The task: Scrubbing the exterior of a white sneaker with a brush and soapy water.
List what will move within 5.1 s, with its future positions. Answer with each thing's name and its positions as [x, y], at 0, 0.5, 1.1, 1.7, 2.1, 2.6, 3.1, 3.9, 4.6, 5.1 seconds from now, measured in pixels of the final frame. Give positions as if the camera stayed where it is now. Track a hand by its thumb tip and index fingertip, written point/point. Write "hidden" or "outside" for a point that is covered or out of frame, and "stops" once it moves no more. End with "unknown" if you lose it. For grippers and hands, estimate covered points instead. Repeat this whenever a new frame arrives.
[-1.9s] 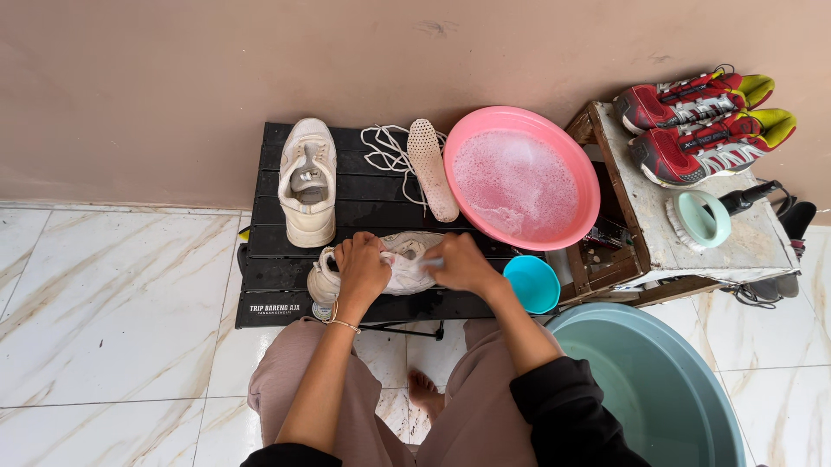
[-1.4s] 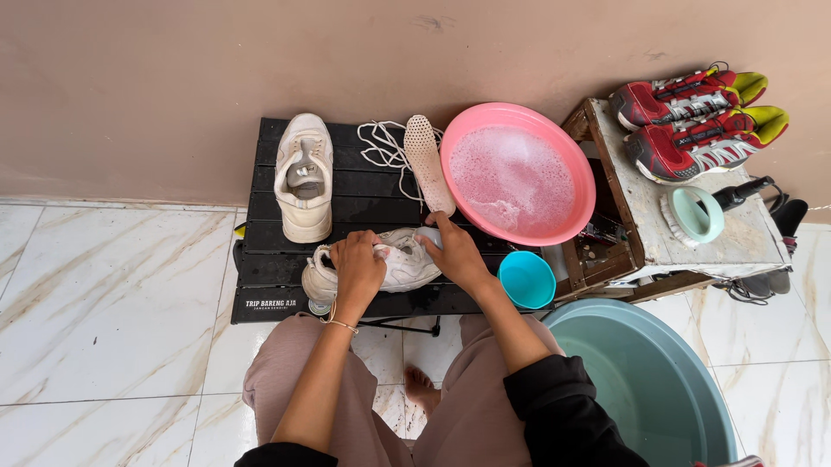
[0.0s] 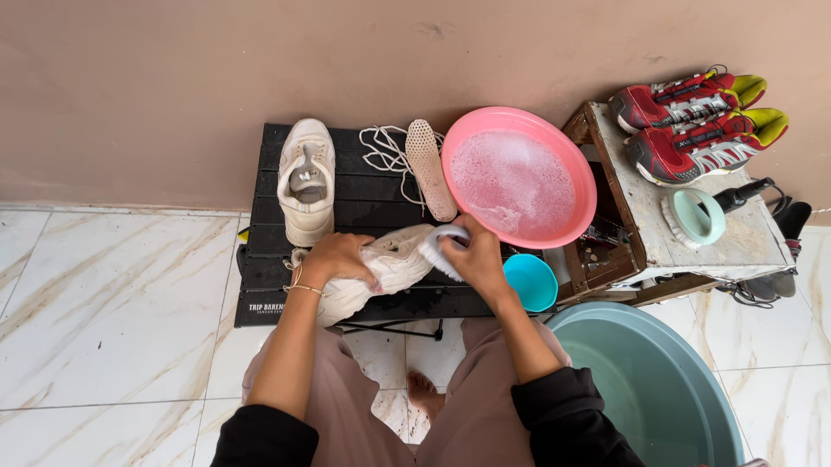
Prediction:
white sneaker: [379, 266] [373, 264] [373, 262] [377, 261] [379, 262] [381, 261] [382, 263] [382, 261] [358, 243] [361, 248]
small pale blue scrub brush: [445, 249] [425, 246] [419, 260] [414, 258] [439, 238] [408, 275] [440, 238] [451, 217] [430, 220] [440, 227]
left hand: [376, 292]/[374, 244] [379, 291]/[371, 236] [373, 286]/[384, 232] [379, 293]/[383, 230] [382, 296]/[386, 229] [385, 296]/[386, 230] [387, 294]/[388, 229] [347, 281]/[331, 248] [332, 255]/[264, 233] [394, 259]/[384, 226]
right hand: [441, 240]/[446, 229] [414, 248]/[423, 239] [410, 272]/[416, 259] [403, 269]/[407, 257] [431, 245]/[437, 233] [398, 287]/[400, 275] [431, 241]/[439, 231] [453, 220]/[454, 203] [417, 234]/[418, 216] [430, 231]/[434, 219]

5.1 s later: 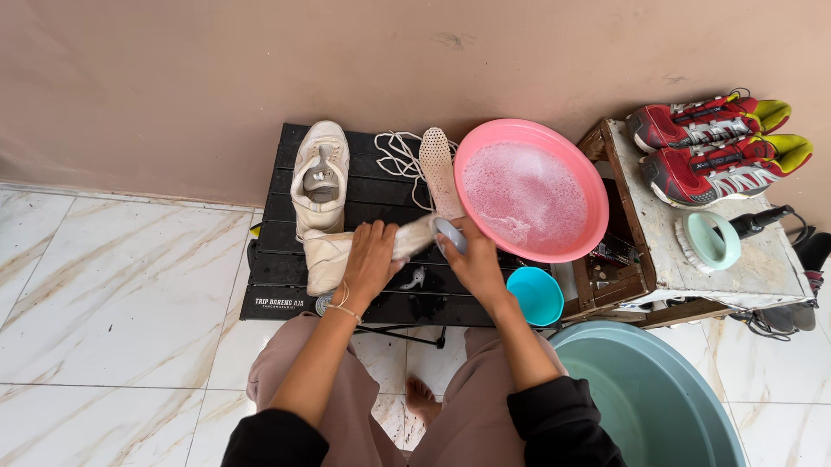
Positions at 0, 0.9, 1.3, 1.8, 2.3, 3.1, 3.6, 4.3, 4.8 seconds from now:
white sneaker: [370, 250] [375, 270] stops
small pale blue scrub brush: [449, 235] [416, 269] [428, 250] [411, 232] [400, 264] [409, 257] [445, 229] [422, 246] [436, 231]
left hand: [401, 264]/[394, 229] [398, 290]/[398, 251] [385, 283]/[394, 242] [385, 281]/[386, 247] [388, 284]/[391, 252] [387, 283]/[390, 251] [390, 282]/[388, 252] [387, 282]/[390, 257] [383, 278]/[390, 258]
right hand: [440, 238]/[444, 226] [397, 275]/[413, 261] [411, 252]/[427, 244] [400, 232]/[416, 233] [385, 264]/[408, 267] [395, 261]/[412, 260] [433, 224]/[451, 232] [407, 243]/[422, 246] [424, 225]/[439, 233]

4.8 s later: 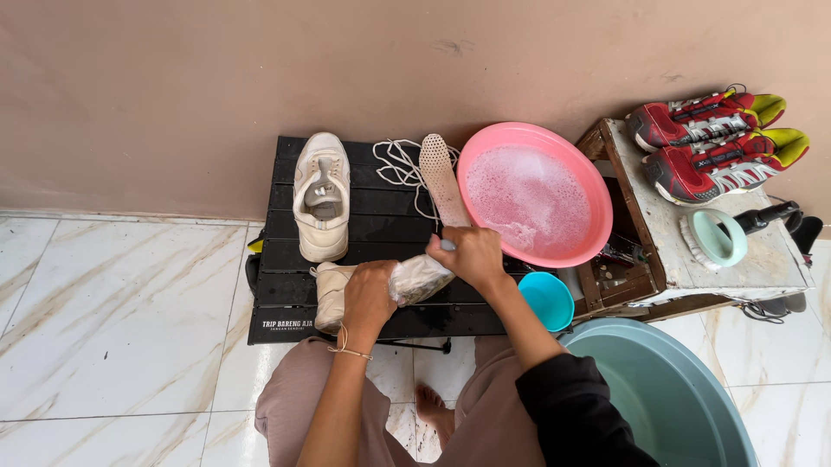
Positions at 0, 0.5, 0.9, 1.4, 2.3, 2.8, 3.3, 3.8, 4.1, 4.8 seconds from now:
white sneaker: [387, 285] [389, 286] [388, 287] [395, 282] [408, 269] stops
small pale blue scrub brush: [447, 245] [408, 290] [415, 288] [461, 255] [472, 247] [405, 290] [419, 251] [419, 271] [404, 300] [421, 271]
left hand: [393, 294]/[399, 273] [396, 294]/[399, 278] [395, 293]/[397, 274] [405, 292]/[409, 266] [394, 313]/[385, 243] [383, 312]/[377, 255] [377, 305]/[377, 252] [386, 318]/[363, 256] [365, 308]/[362, 258] [367, 305]/[361, 259]
right hand: [434, 240]/[449, 247] [394, 283]/[418, 294] [402, 293]/[416, 285] [451, 249]/[464, 259] [456, 240]/[474, 246] [392, 296]/[411, 288] [414, 245]/[432, 248] [411, 277]/[423, 267] [394, 301]/[415, 299] [420, 261]/[429, 265]

